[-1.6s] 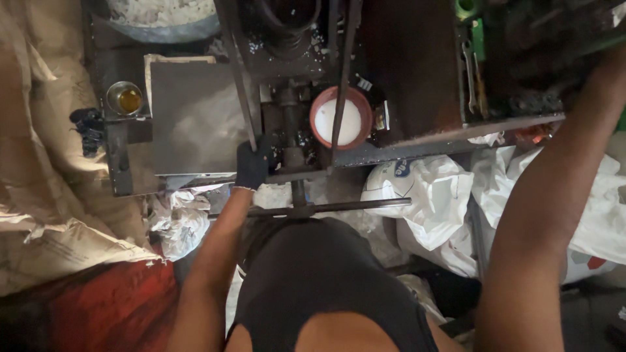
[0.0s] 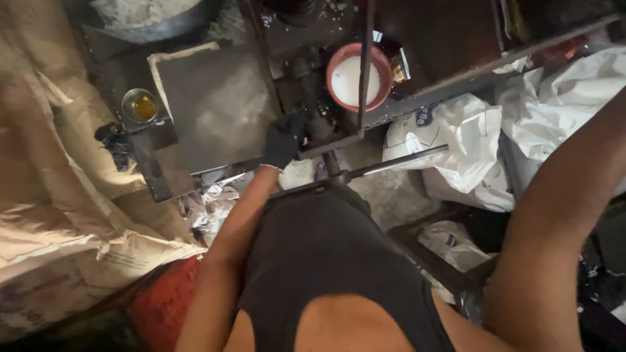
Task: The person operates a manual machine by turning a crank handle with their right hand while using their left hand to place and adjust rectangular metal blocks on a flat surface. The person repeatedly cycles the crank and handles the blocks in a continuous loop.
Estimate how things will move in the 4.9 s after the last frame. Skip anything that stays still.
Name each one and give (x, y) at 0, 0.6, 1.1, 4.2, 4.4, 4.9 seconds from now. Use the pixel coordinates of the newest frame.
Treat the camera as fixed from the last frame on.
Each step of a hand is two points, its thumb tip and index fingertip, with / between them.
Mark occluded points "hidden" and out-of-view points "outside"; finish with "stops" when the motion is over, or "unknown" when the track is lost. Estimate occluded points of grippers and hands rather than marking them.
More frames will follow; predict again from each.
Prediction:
long metal press lever: (484, 68) (511, 67) hidden (510, 62) (516, 58) (524, 51)
left hand: (300, 116)/(306, 125) (319, 120)/(322, 125) (336, 124)/(337, 122) (327, 119)/(326, 109) (319, 112)/(322, 124) (311, 192)/(304, 189)
right hand: (597, 3)/(606, 3) (542, 29)/(548, 28) (372, 77)/(372, 73) (580, 42)/outside unknown

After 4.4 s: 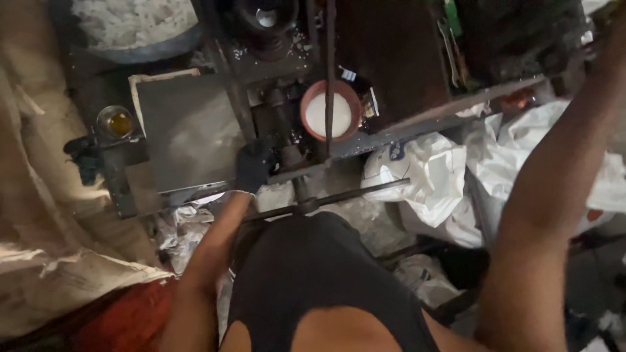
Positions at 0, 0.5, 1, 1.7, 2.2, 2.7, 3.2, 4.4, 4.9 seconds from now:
steel T-bar crank handle: (306, 206) (306, 206) (312, 210) (326, 208) (297, 214) (293, 216) (306, 214) stops
long metal press lever: (447, 108) (463, 102) hidden hidden hidden hidden hidden hidden hidden
left hand: (271, 140)/(274, 151) (261, 217)/(255, 213) (254, 233)/(247, 231) (268, 222)/(262, 223) (241, 198)/(243, 197) (203, 185)/(202, 179) (248, 132)/(243, 122) (157, 171)/(161, 167) (164, 178)/(170, 178)

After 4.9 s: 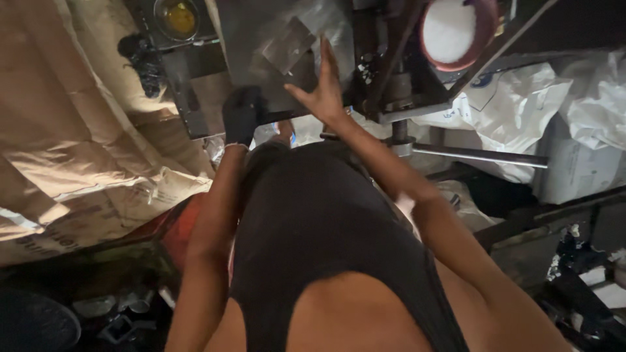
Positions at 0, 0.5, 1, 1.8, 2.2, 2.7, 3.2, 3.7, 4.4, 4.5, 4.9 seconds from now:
thick rectangular steel mold block: (288, 45) (288, 45) (290, 47) (293, 60) (294, 67) (317, 70) (343, 76) (342, 72) (322, 77) (303, 70) (276, 58)
thin rectangular steel mold plate: (308, 68) (308, 80) (324, 30) hidden hidden (315, 83) hidden hidden (305, 73) (280, 60) (256, 34)
left hand: (254, 93)/(259, 93) (277, 118)/(274, 96) (332, 58)/(328, 37) (300, 30)/(307, 23) (303, 94)/(286, 36) (293, 40)/(285, 22) (339, 103)/(345, 37) (336, 82)/(340, 40) (303, 92)/(313, 43) (284, 77)/(283, 18) (251, 27)/(251, 19)
right hand: (285, 89)/(325, 39) (292, 96)/(322, 44) (405, 89)/(408, 83) (417, 77)/(421, 76) (415, 76)/(418, 74) (420, 76)/(423, 75) (423, 78)/(427, 77) (422, 79)/(425, 75) (417, 81)/(421, 76) (407, 88)/(411, 83) (294, 77)/(295, 74)

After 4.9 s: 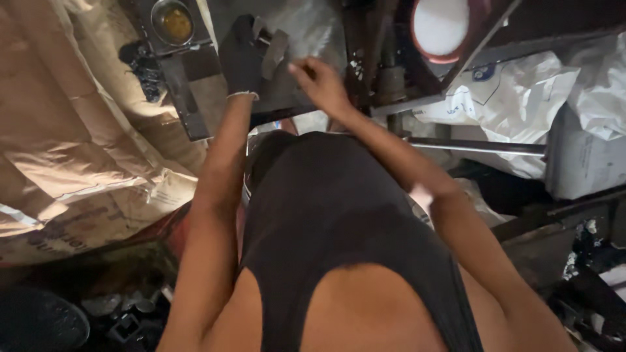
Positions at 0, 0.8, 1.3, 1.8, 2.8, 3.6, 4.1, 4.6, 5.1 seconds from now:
thick rectangular steel mold block: (275, 54) (279, 50) (266, 48) (266, 48) (266, 48) (266, 48) (246, 51) (264, 42) outside
thin rectangular steel mold plate: (255, 31) (258, 35) (256, 39) (247, 52) hidden (328, 22) (292, 67) (279, 50) (341, 5)
small white molded plastic piece: hidden (293, 61) (314, 56) hidden hidden hidden hidden hidden hidden
left hand: (251, 25)/(251, 18) (253, 42)/(246, 31) (254, 92)/(237, 72) (272, 100)/(228, 61) (307, 86)/(303, 75) (329, 36)/(319, 24) (241, 83)/(228, 65) (281, 63)/(247, 33) (333, 19)/outside
right hand: (293, 70)/(294, 68) (307, 69)/(307, 64) (322, 75)/(318, 74) unknown

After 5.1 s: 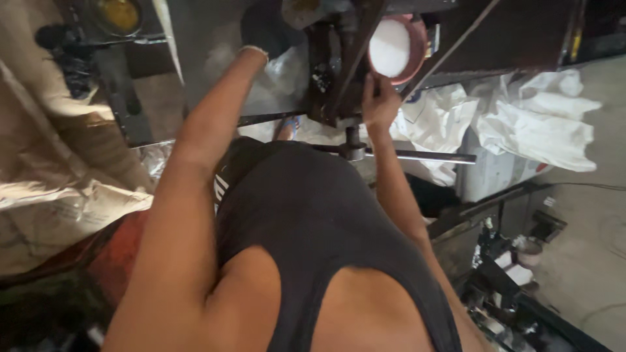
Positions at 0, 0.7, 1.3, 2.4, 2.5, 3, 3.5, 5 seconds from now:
steel T-bar crank handle: (353, 151) (353, 151) (349, 140) (362, 147) (363, 149) (388, 135) (431, 134) (431, 134)
left hand: (299, 32)/(285, 5) (340, 5)/outside (246, 68)/(242, 62) (295, 161)/(286, 154) (296, 160)/(287, 154) (318, 122)/(310, 108) (379, 44)/(380, 49) (376, 55)/(374, 58)
right hand: (372, 72)/(375, 71) (373, 73)/(374, 74) (379, 129)/(383, 123) (511, 133)/(486, 135) (512, 127)/(482, 133) (489, 105)/(477, 120) outside unknown

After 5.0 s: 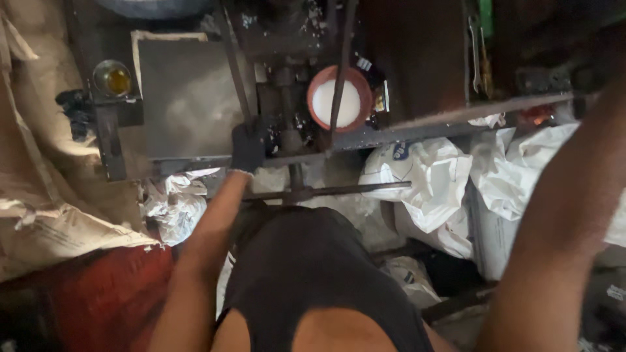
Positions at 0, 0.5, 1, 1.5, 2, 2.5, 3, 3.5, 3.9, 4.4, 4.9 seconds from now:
steel T-bar crank handle: (298, 194) (298, 194) (293, 198) (319, 198) (293, 189) (296, 198) (310, 203) stops
thick rectangular steel mold block: hidden hidden hidden hidden hidden hidden hidden hidden (238, 102) (225, 114) (221, 118)
left hand: (264, 120)/(269, 123) (237, 147)/(227, 134) (241, 207)/(230, 204) (256, 200)/(249, 200) (249, 187)/(251, 178) (192, 140)/(196, 139) (251, 108)/(251, 94) (255, 97)/(247, 82) (241, 114)/(222, 92) (236, 125)/(208, 109) (233, 126)/(205, 109)

